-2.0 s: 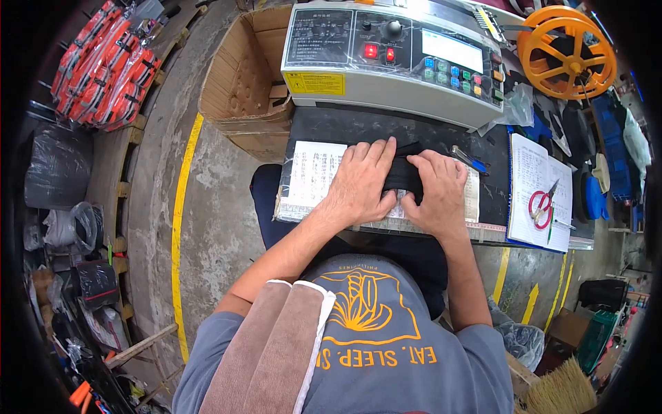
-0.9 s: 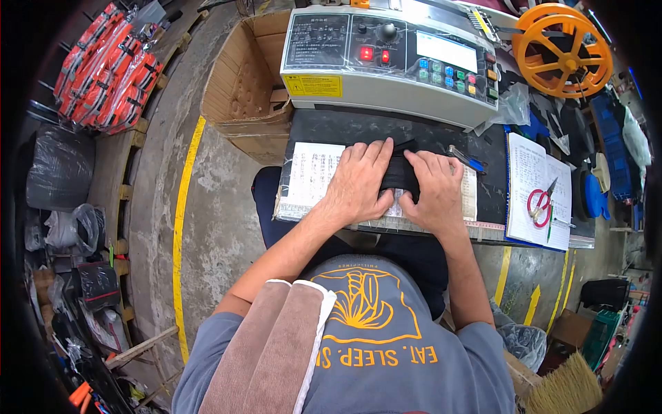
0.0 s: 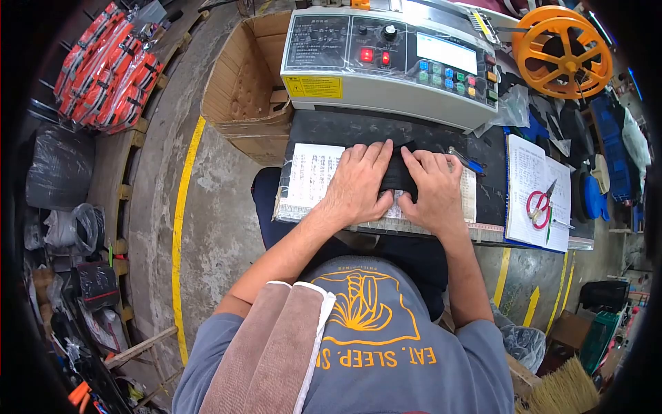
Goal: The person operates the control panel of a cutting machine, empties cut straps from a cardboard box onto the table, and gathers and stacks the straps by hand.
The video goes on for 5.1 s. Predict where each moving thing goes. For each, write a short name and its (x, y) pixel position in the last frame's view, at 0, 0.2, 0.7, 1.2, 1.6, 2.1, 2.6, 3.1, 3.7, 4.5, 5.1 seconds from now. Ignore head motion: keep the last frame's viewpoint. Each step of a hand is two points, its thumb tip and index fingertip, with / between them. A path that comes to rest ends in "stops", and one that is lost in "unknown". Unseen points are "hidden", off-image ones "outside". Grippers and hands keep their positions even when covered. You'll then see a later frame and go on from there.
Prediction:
stack of black straps: (396, 170) (397, 169) (396, 170) (397, 170) (396, 170) (399, 175) (376, 178) (379, 130) (384, 117) stops
right hand: (408, 193)/(407, 153) (407, 193)/(407, 150) (409, 192)/(408, 150) (408, 191)/(406, 150) (408, 191)/(405, 150) (408, 192)/(407, 157) (396, 200)/(397, 164) (399, 136)/(405, 130) (402, 115)/(416, 124) (407, 136)/(426, 118) (404, 138)/(416, 131)

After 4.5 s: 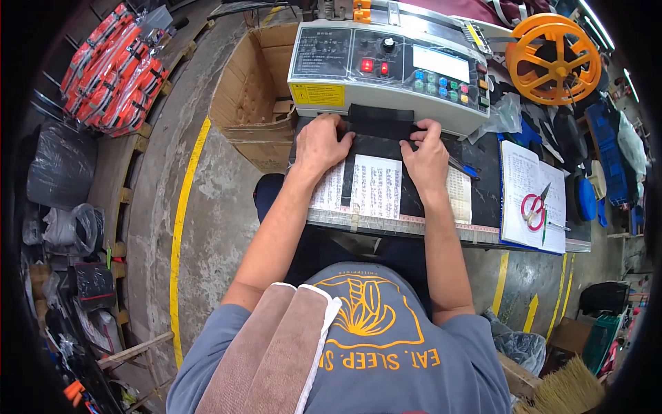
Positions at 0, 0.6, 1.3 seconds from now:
left hand: (352, 135)/(340, 129) (352, 131)/(344, 118) (364, 144)/(384, 120)
right hand: (404, 142)/(422, 125) (402, 144)/(413, 138) (467, 172)/(467, 158)

